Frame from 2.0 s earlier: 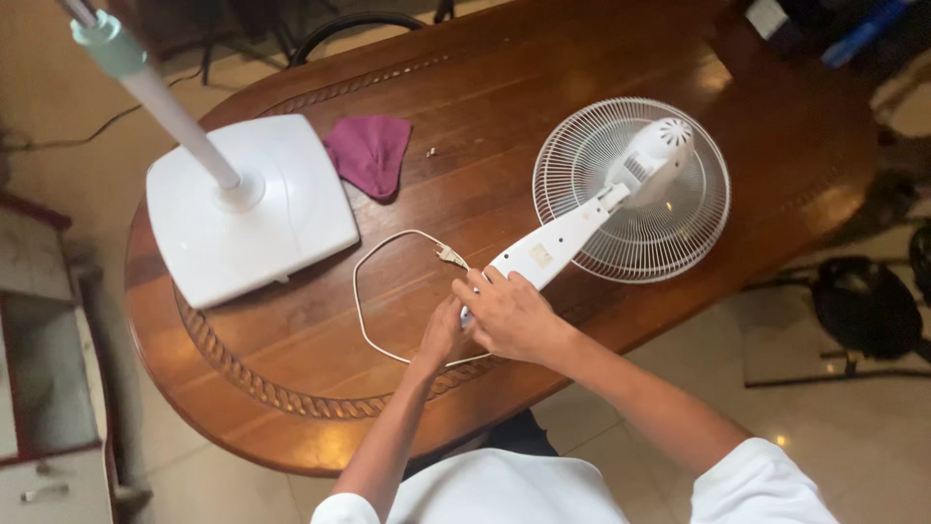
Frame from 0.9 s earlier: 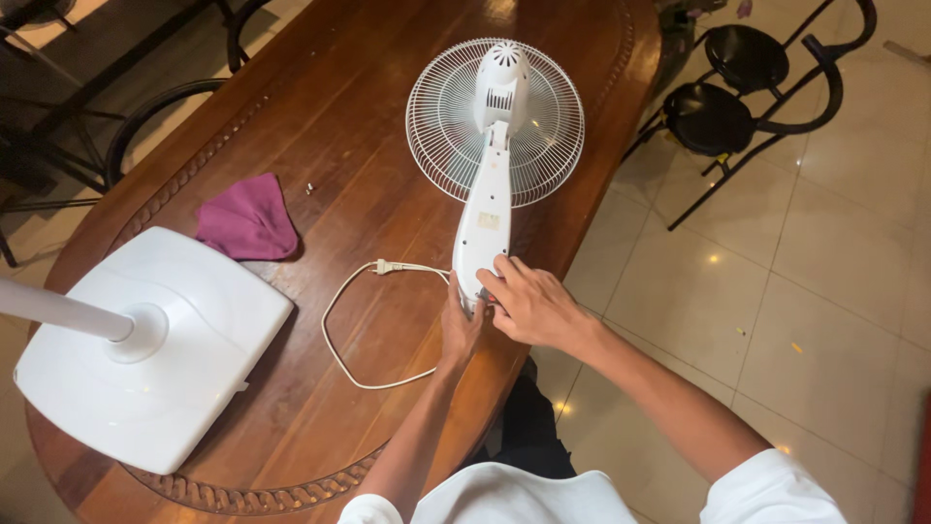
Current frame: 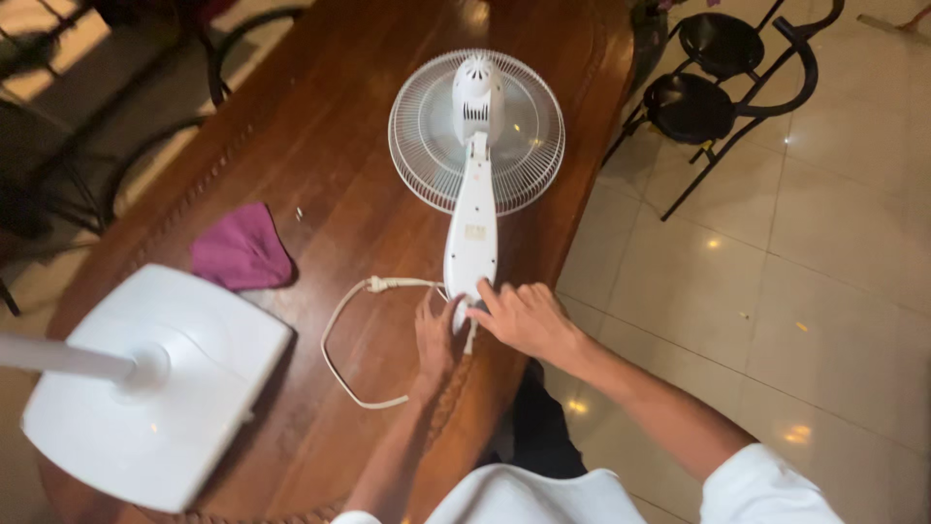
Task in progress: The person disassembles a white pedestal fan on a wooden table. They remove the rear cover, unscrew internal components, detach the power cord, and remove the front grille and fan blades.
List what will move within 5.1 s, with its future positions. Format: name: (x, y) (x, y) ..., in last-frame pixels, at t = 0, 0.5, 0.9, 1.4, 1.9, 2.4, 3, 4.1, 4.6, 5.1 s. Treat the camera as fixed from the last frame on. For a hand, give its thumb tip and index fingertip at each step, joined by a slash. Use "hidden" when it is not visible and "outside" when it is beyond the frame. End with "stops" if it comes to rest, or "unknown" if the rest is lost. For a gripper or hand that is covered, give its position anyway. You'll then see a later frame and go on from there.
black-handled screwdriver: hidden (479, 311) (476, 314) (480, 313) (480, 306) (479, 300) (480, 312) (488, 330) (514, 329) hidden
white fan head with grille and neck: (476, 137) (476, 134) (476, 134) (476, 134) (476, 134) (476, 134) (470, 144) (490, 152) (514, 140) (525, 143)
left hand: (468, 320)/(461, 293) (472, 321)/(465, 293) (470, 319)/(470, 298) (473, 315)/(468, 305) (472, 312)/(470, 297) (470, 315)/(469, 295) (472, 316)/(467, 300) (485, 323)/(474, 301) (484, 330)/(463, 311) (474, 328)/(454, 312)
right hand: (478, 317)/(488, 286) (477, 321)/(484, 295) (484, 331)/(475, 290) (482, 333)/(483, 288) (474, 308)/(483, 282) (474, 311)/(492, 288) (479, 327)/(475, 278) (497, 341)/(473, 309) (520, 339)/(488, 310) (482, 320)/(472, 299)

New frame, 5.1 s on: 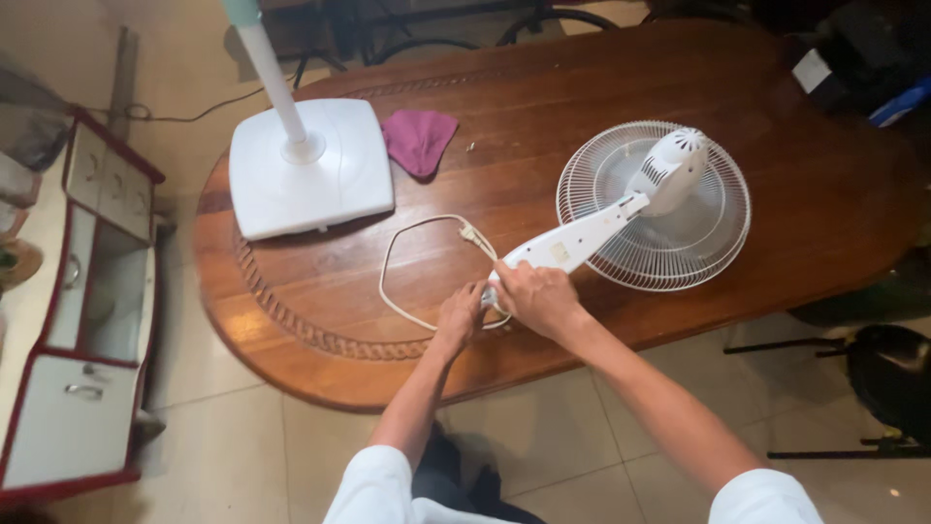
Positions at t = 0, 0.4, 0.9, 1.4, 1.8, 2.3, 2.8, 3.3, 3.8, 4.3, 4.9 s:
white plastic rear cover: (567, 245) (567, 245) (567, 245) (567, 245) (567, 245) (567, 245) (567, 245) (567, 245) (567, 245) (567, 245) (514, 202)
black-handled screwdriver: hidden hidden hidden (458, 219) (451, 230) (458, 229) (458, 222) (498, 155) (468, 221) (396, 271) (438, 248)
white fan head with grille and neck: (647, 205) (632, 186) (620, 167) (626, 183) (629, 186) (637, 184) (633, 182) (626, 190) (614, 189) (614, 189) (613, 178)
left hand: (490, 308)/(488, 283) (459, 272)/(464, 245) (462, 256)/(459, 221) (466, 251)/(459, 234) (470, 248)/(461, 232) (467, 249)/(451, 233) (474, 251)/(450, 234) (469, 246)/(453, 230) (439, 247)/(445, 243) (403, 255)/(391, 253) (445, 240)/(436, 212)
right hand: (493, 287)/(501, 269) (472, 250)/(474, 217) (459, 217)/(442, 195) (462, 233)/(446, 204) (468, 235)/(447, 214) (473, 231)/(456, 222) (484, 229)/(467, 224) (508, 135)/(503, 114) (493, 210)/(497, 203) (428, 264)/(420, 250) (508, 231)/(481, 194)

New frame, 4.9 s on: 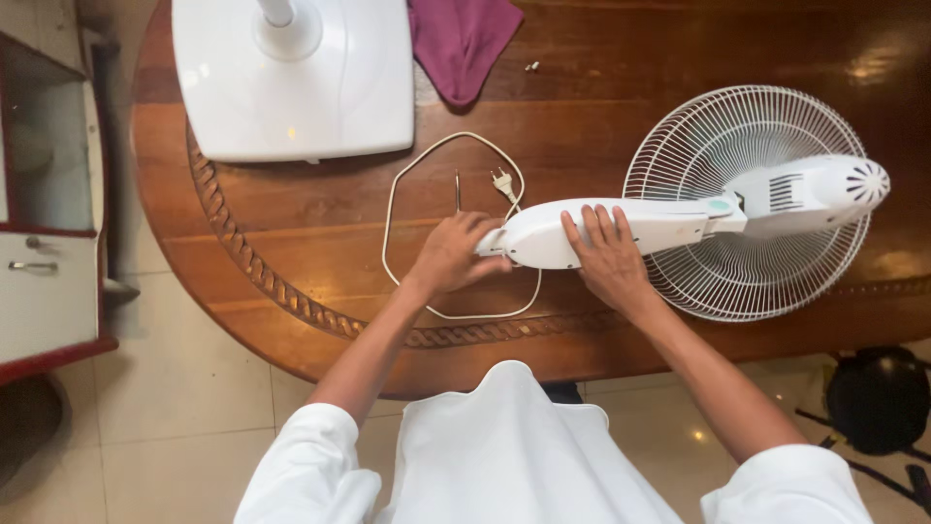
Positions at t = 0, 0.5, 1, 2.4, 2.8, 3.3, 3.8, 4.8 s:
white plastic rear cover: (608, 233) (608, 229) (624, 233) (588, 174) (584, 162) (604, 173) stops
left hand: (503, 269)/(499, 225) (493, 250)/(517, 200) (516, 256)/(522, 198) (514, 124)/(529, 129) (510, 143)/(519, 137) (523, 213)/(527, 196) (536, 233)/(538, 215) (597, 226)/(590, 215)
right hand: (585, 261)/(567, 213) (585, 256)/(568, 200) (603, 274)/(596, 200) (719, 220)/(691, 218) (715, 203)/(695, 196) (724, 175)/(697, 165) (699, 161)/(675, 155) (675, 135)/(644, 150)

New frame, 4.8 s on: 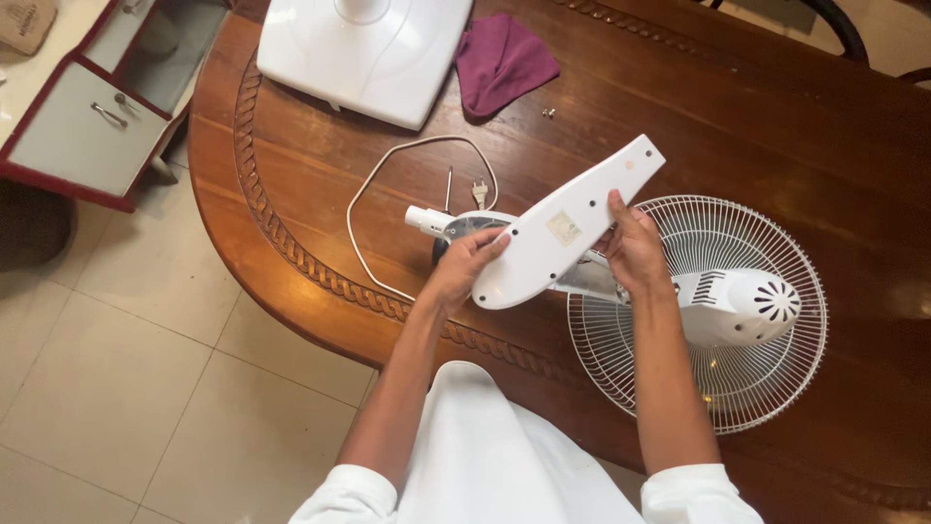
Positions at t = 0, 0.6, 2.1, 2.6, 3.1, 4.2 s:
white plastic rear cover: (567, 224) (546, 192) (520, 207) (466, 172) (510, 98) (517, 110)
left hand: (508, 239)/(517, 236) (502, 231)/(511, 217) (479, 251)/(490, 237) (432, 213)/(446, 202) (465, 110)/(479, 109) (477, 108)/(486, 107)
right hand: (617, 195)/(592, 202) (571, 239)/(550, 236) (553, 257)/(538, 253) (596, 186)/(590, 168) (579, 185)/(574, 174) (563, 113)/(568, 108)

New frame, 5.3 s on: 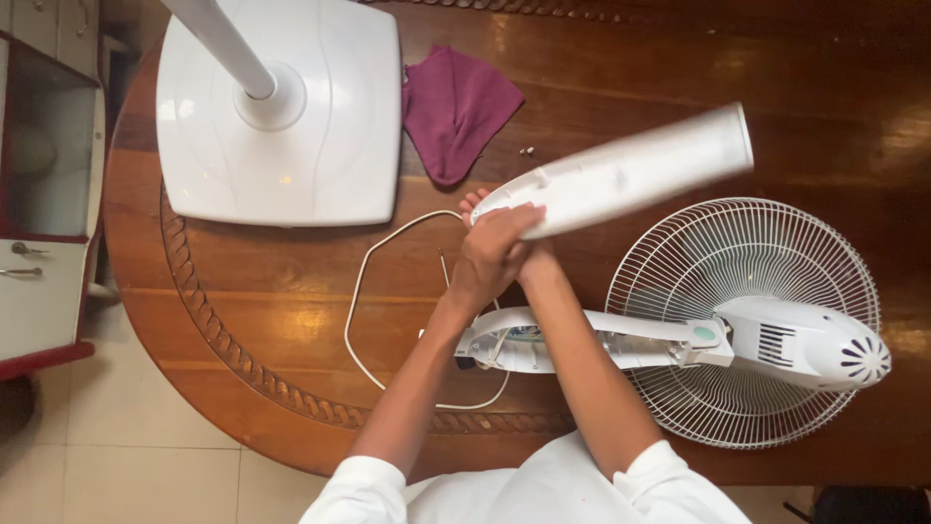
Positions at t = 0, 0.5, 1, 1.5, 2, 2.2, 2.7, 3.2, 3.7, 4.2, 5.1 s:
white plastic rear cover: (611, 175) (567, 149) (588, 117) (449, 193) (454, 250) (458, 244) (475, 232) stops
left hand: (524, 235)/(530, 209) (502, 221)/(503, 195) (485, 222)/(495, 191) (419, 252)/(408, 224) (421, 254)/(413, 237) (444, 210)/(434, 200) (477, 150)/(480, 148) (498, 142)/(502, 138) (522, 152)/(524, 139) (532, 153)/(522, 135) (531, 145)/(521, 130)
right hand: (524, 198)/(490, 195) (502, 192)/(462, 196) (510, 192)/(494, 201) (519, 246)/(527, 236) (567, 168)/(570, 172) (564, 162)/(560, 165) (549, 158)/(550, 155) (550, 150)/(551, 150) (545, 152)/(548, 147) (563, 137)/(555, 130) (550, 146)/(554, 142)

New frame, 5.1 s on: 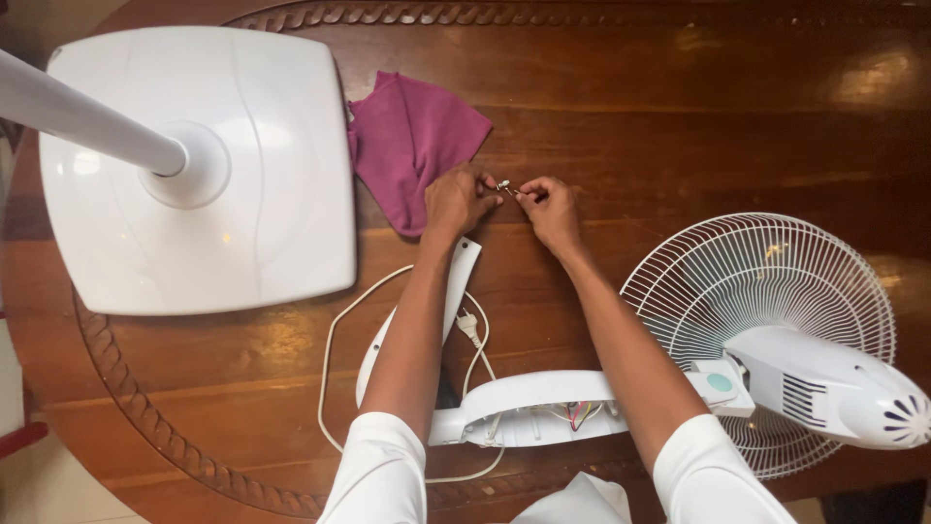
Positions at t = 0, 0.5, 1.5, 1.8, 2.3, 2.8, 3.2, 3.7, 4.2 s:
white plastic rear cover: (449, 303) (449, 303) (452, 393) outside outside outside outside (703, 424) (628, 298)
left hand: (499, 200)/(487, 184) (483, 200)/(481, 185) (497, 443)/(396, 377) outside/(555, 513) outside outside (517, 520)/(514, 511) (514, 384)/(515, 381) (465, 239)/(441, 209)
right hand: (520, 195)/(524, 191) (531, 188)/(529, 176) outside/(645, 511) outside outside outside outside outside/(763, 436) (618, 352)/(643, 289)

